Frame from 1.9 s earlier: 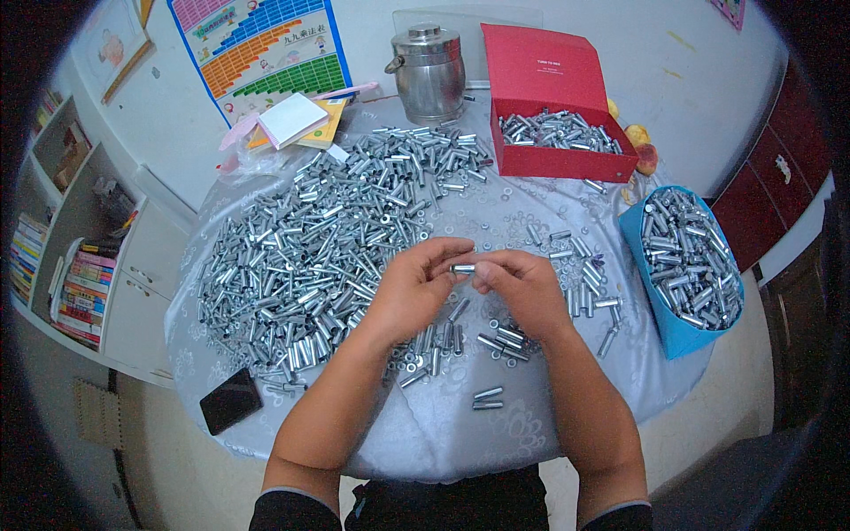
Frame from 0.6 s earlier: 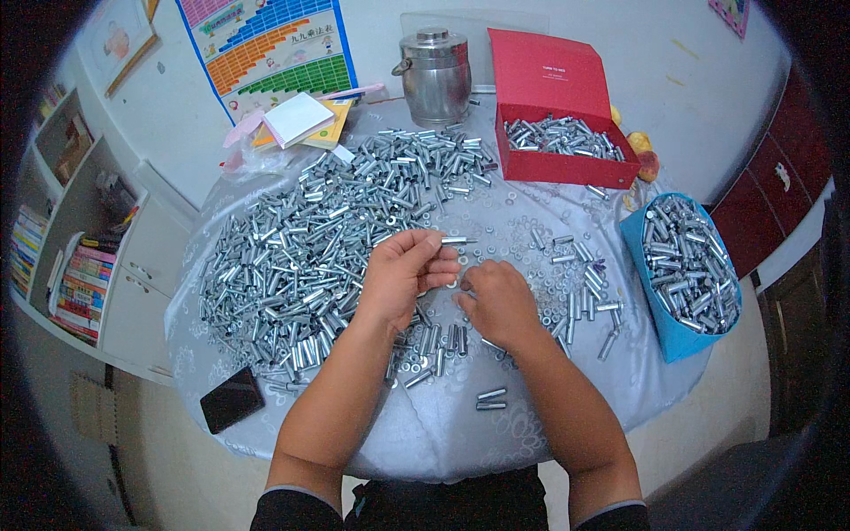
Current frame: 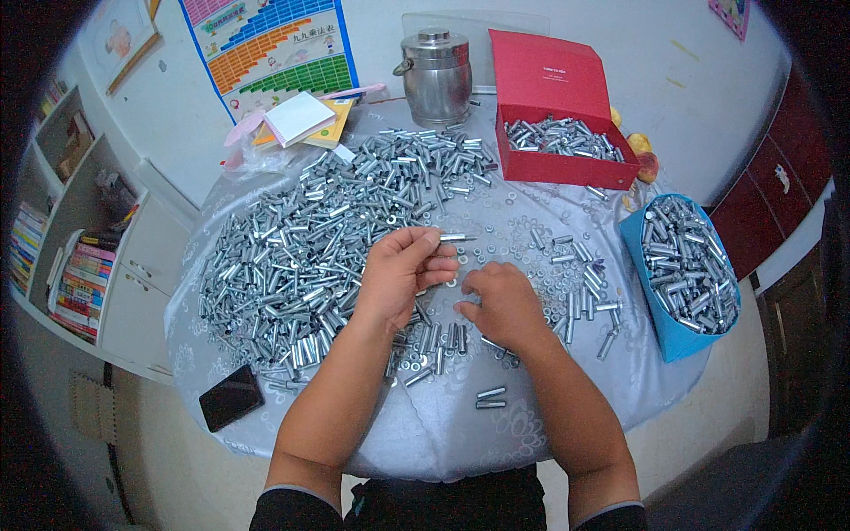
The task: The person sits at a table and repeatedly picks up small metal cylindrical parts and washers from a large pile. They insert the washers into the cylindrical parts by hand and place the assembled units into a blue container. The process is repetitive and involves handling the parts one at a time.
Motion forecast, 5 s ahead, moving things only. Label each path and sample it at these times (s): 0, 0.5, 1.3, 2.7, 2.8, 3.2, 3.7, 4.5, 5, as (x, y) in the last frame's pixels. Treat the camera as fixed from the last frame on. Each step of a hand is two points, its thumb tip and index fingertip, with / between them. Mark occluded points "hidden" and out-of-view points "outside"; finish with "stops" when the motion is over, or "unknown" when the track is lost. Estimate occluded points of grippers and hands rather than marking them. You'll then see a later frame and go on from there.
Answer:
silver sleeve anchor bolt: (452, 238) (450, 236) (479, 255) (488, 263) stops
left hand: (432, 234)/(441, 235) (431, 234)/(441, 235) (453, 254)/(467, 256) (465, 262)/(474, 267) stops
right hand: (467, 304)/(475, 295) (464, 310)/(470, 297) (504, 252)/(499, 248) (502, 314)/(500, 306) (503, 308)/(501, 297) (522, 259)/(517, 253) (510, 261)/(507, 256) (501, 331)/(501, 322) (526, 254)/(526, 257)

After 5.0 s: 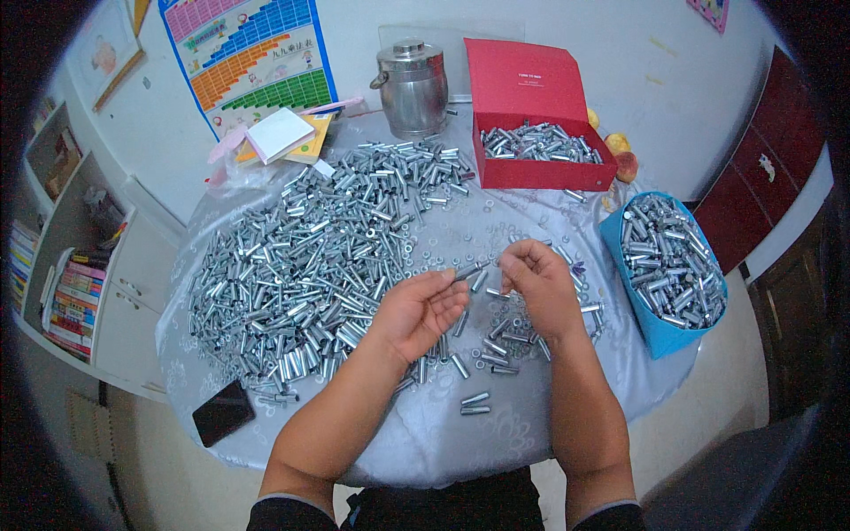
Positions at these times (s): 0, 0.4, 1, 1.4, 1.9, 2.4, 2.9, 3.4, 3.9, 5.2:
silver sleeve anchor bolt: (469, 271) (470, 271) (471, 270) (473, 273) (491, 291) (473, 275) stops
small metal nut: (501, 262) (497, 255) (488, 261) (490, 268) (511, 287) (490, 273) stops
right hand: (503, 261)/(504, 263) (504, 255)/(500, 251) (498, 260)/(487, 257) (493, 265)/(494, 279) (509, 251)/(501, 270) (495, 260)/(491, 274) (488, 261)/(489, 276) (489, 269)/(489, 288) (494, 260)/(490, 285) (492, 263)/(490, 274)

